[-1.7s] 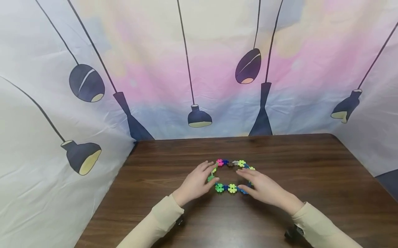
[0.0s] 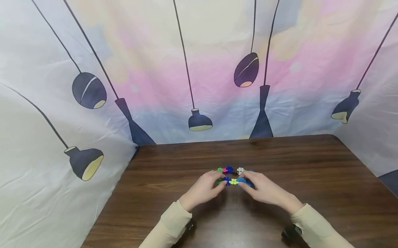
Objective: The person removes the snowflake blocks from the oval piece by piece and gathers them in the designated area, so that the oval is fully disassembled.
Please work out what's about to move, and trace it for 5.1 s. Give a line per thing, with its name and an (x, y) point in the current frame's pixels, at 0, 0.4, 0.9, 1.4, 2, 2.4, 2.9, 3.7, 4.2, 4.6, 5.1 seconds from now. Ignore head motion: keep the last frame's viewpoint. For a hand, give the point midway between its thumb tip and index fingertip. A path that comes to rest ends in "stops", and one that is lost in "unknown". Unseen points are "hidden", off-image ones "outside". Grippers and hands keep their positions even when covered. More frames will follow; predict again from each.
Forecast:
dark blue snowflake block: (227, 180) (227, 178) (227, 177) (228, 174) (230, 172) (230, 173) (231, 174) (230, 174) (232, 175) (233, 171) (238, 162)
yellow-green snowflake block: (234, 181) (234, 179) (233, 176) (235, 175) (237, 171) (237, 172) (238, 173) (238, 172) (240, 173) (241, 170) (247, 162)
light blue snowflake block: (241, 180) (241, 178) (240, 177) (243, 174) (245, 173) (245, 175) (246, 175) (246, 174) (247, 175) hidden hidden
left hand: (222, 183) (223, 180) (225, 181) (225, 180) (222, 177) (222, 178) (223, 180) (222, 179) (224, 181) (221, 180) (216, 172)
right hand: (234, 183) (234, 183) (232, 179) (235, 176) (233, 174) (230, 176) (228, 178) (229, 178) (230, 181) (232, 177) (241, 170)

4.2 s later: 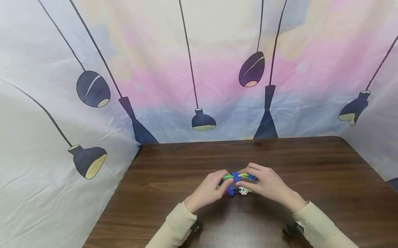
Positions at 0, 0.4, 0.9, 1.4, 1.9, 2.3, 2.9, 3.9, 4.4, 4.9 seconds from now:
oval chain of colorful snowflake blocks: (239, 183) (239, 183) (241, 181) (243, 186) (242, 187) (242, 188) (242, 190) (247, 188) stops
dark blue snowflake block: (236, 176) (237, 173) (242, 164) (244, 165) (241, 167) (237, 171) (235, 173) (217, 158) (206, 153) (196, 156)
yellow-green snowflake block: (244, 175) (246, 171) (251, 164) (251, 165) (248, 167) (246, 171) (243, 172) (251, 170) stops
left hand: (228, 182) (225, 181) (219, 173) (218, 177) (218, 174) (220, 172) (231, 177) (211, 161) (200, 154) (190, 156)
right hand: (234, 182) (236, 178) (245, 171) (244, 169) (242, 170) (239, 173) (238, 175) (246, 172) stops

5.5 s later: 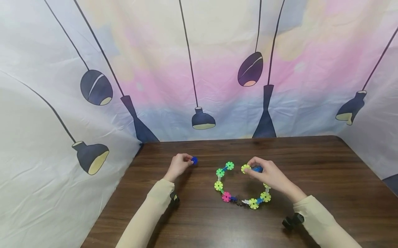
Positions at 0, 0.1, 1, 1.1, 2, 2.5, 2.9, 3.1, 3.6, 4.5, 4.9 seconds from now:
yellow-green snowflake block: (246, 169) (246, 169) (245, 169) (244, 169) (243, 171) (241, 168) (239, 168) (239, 168) (238, 169) stops
left hand: (188, 161) (188, 162) (187, 164) (188, 164) (202, 163) (209, 160) (221, 163) (225, 165) (231, 172) (227, 168) (228, 168)

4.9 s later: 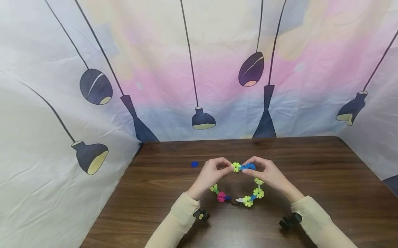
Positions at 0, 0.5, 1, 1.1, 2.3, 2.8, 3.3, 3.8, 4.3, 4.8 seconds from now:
oval chain of colorful snowflake blocks: (237, 185) (237, 186) (234, 187) (234, 187) (246, 187) (243, 188) stops
yellow-green snowflake block: (236, 167) (237, 169) (234, 171) (234, 171) (183, 154) (186, 158) stops
light blue snowflake block: (244, 167) (244, 169) (241, 172) (241, 172) (254, 169) (251, 170) stops
left hand: (229, 168) (230, 172) (227, 172) (225, 171) (176, 155) (179, 159) (178, 161) (175, 160) (177, 161) (180, 152)
right hand: (240, 170) (240, 172) (238, 175) (240, 174) (252, 171) (249, 172) stops

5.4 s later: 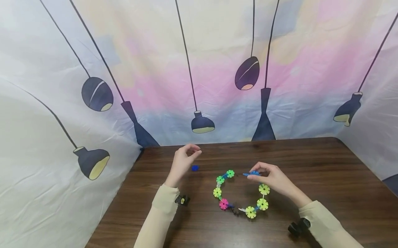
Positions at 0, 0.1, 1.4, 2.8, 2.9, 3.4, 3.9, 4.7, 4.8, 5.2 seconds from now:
oval chain of colorful snowflake blocks: (241, 193) (241, 192) (236, 193) (234, 194) (234, 194) (233, 196) (233, 196) (233, 202) stops
light blue snowflake block: (247, 174) (246, 174) (244, 177) (244, 179) (243, 179) (242, 181) stops
left hand: (195, 151) (198, 152) (237, 180) (236, 183) (236, 183) (235, 186) stops
right hand: (246, 176) (246, 175) (244, 177) (245, 179) (244, 179) (243, 183) (243, 183) (243, 188) (242, 186) (242, 183)

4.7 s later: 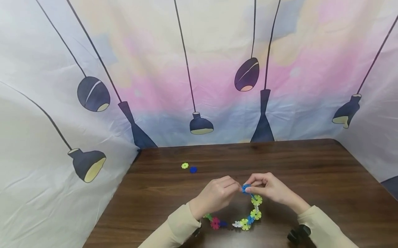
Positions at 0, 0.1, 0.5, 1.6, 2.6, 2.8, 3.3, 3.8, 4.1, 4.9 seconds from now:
oval chain of colorful snowflake blocks: (233, 205) (233, 204) (233, 202) (240, 195) (237, 194) stops
light blue snowflake block: (243, 188) (242, 188) (242, 185) (228, 176) (181, 157) (180, 159) (179, 168) (180, 172) stops
left hand: (235, 191) (235, 190) (234, 188) (221, 178) (175, 157) (173, 159) (173, 167) (173, 172) (172, 173) (179, 166)
right hand: (243, 190) (242, 188) (242, 186) (250, 179) (249, 178) (249, 179) (248, 178) (247, 182) stops

